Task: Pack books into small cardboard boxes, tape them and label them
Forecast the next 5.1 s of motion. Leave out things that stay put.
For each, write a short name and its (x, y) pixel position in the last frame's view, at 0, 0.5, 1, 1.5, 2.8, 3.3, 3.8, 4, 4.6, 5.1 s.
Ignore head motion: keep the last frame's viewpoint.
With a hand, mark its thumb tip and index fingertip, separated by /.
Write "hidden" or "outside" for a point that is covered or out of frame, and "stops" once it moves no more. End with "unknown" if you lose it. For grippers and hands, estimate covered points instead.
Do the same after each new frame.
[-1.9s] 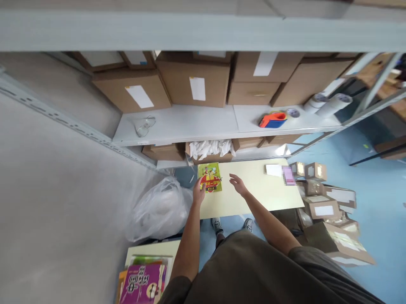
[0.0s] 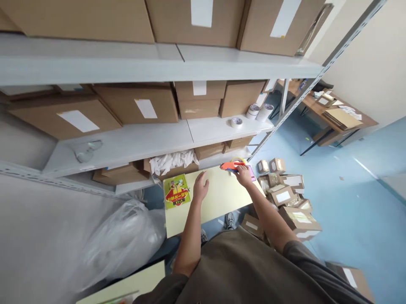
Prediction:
orange and blue tape dispenser: (232, 166) (238, 190) (238, 189) (244, 189) stops
small cardboard box with white labels: hidden hidden hidden outside outside hidden hidden hidden outside (247, 229)
left hand: (208, 180)/(207, 171) (213, 202)/(213, 194) (221, 196)/(220, 189) (200, 260)/(193, 250) outside outside unknown
right hand: (234, 172)/(233, 169) (240, 193)/(240, 190) (243, 188)/(241, 181) (210, 222)/(201, 213) outside unknown

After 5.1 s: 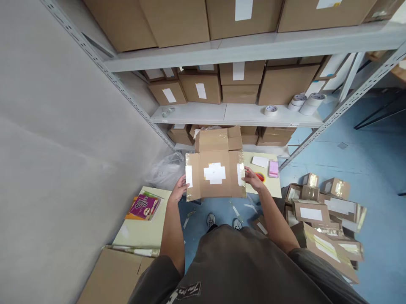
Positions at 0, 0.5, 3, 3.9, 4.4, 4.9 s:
small cardboard box with white labels: (214, 166) (195, 164) (208, 157) (207, 154) (211, 154) (213, 154)
left hand: (192, 184)/(189, 174) (183, 177)/(185, 170) (200, 167)/(201, 160) (203, 161)/(192, 153) (206, 157)/(207, 152) (207, 154)/(205, 150)
right hand: (243, 179)/(242, 168) (228, 176)/(230, 171) (232, 164)/(236, 162) (230, 163)/(233, 159) (231, 162)/(237, 159) (237, 158)/(238, 159)

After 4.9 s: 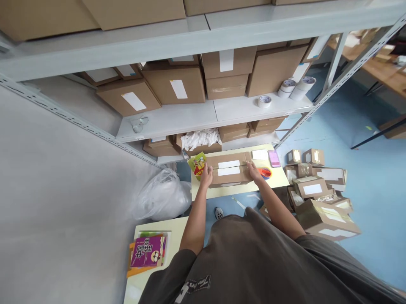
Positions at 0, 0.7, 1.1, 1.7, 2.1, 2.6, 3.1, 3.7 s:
orange and blue tape dispenser: (265, 173) (265, 173) (265, 168) (286, 161) (280, 159) (267, 164) (271, 168) (262, 174)
small cardboard box with white labels: (228, 168) (225, 167) (223, 172) (238, 174) (247, 172) (249, 176) (253, 177) (246, 179)
left hand: (211, 166)/(205, 161) (210, 164)/(203, 159) (208, 170)/(200, 165) (222, 170)/(214, 164) (232, 163)/(225, 158) (235, 168)/(229, 161) (239, 171)/(232, 163) (232, 174)/(226, 168)
right hand: (247, 162)/(245, 160) (261, 161)/(262, 155) (258, 174)/(259, 172) (282, 169)/(282, 167) (275, 164)/(275, 163) (263, 167)/(266, 168) (267, 170)/(268, 171) (259, 174)/(262, 175)

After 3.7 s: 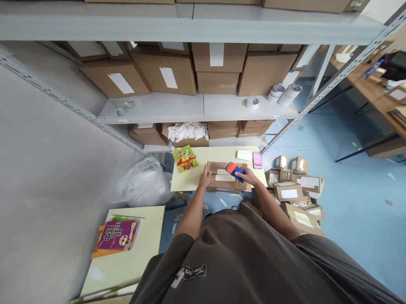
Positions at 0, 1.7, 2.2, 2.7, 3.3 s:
orange and blue tape dispenser: (235, 171) (236, 175) (233, 174) (233, 173) (254, 175)
left hand: (212, 170)/(207, 164) (203, 168)/(205, 167) (200, 171)/(199, 172) (207, 170)/(204, 169) (213, 170)/(210, 171)
right hand: (234, 172)/(238, 174) (232, 177)/(241, 177) (230, 176)/(239, 176) (229, 176)/(237, 174) (250, 177)/(258, 174)

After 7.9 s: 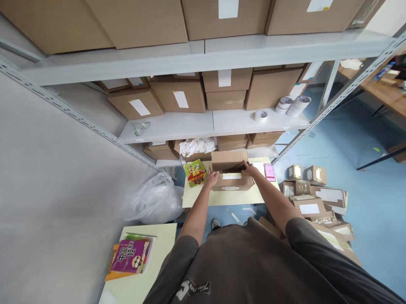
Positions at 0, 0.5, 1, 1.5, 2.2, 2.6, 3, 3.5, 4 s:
small cardboard box with white labels: (230, 171) (231, 174) (232, 175) (230, 163) (231, 161) (236, 161) stops
left hand: (221, 173)/(218, 173) (218, 179)/(217, 174) (220, 189)/(220, 178) (223, 173)/(220, 165) (221, 175)/(214, 167) (194, 182)/(190, 175) (151, 208)/(146, 204) (160, 212)/(157, 208) (155, 211)/(156, 211)
right hand: (240, 172)/(245, 160) (240, 167)/(244, 161) (239, 174)/(244, 161) (240, 160)/(245, 148) (245, 155)/(244, 147) (223, 162)/(221, 154) (169, 185)/(165, 178) (159, 197)/(157, 193) unknown

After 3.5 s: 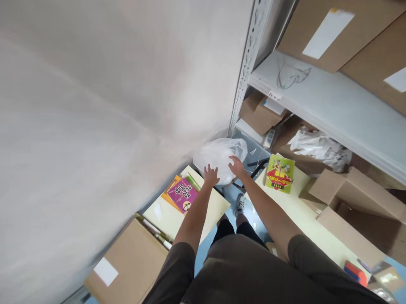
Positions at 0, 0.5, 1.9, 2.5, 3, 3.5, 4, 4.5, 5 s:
long white foam wrapping sheet: hidden hidden (223, 169) (259, 187) (334, 250) (310, 243) (290, 218) (290, 218) (284, 214)
left hand: (221, 178)/(218, 169) (215, 171)/(215, 170) (212, 158)/(211, 159) (266, 205)/(270, 202) (283, 215)/(278, 204) unknown

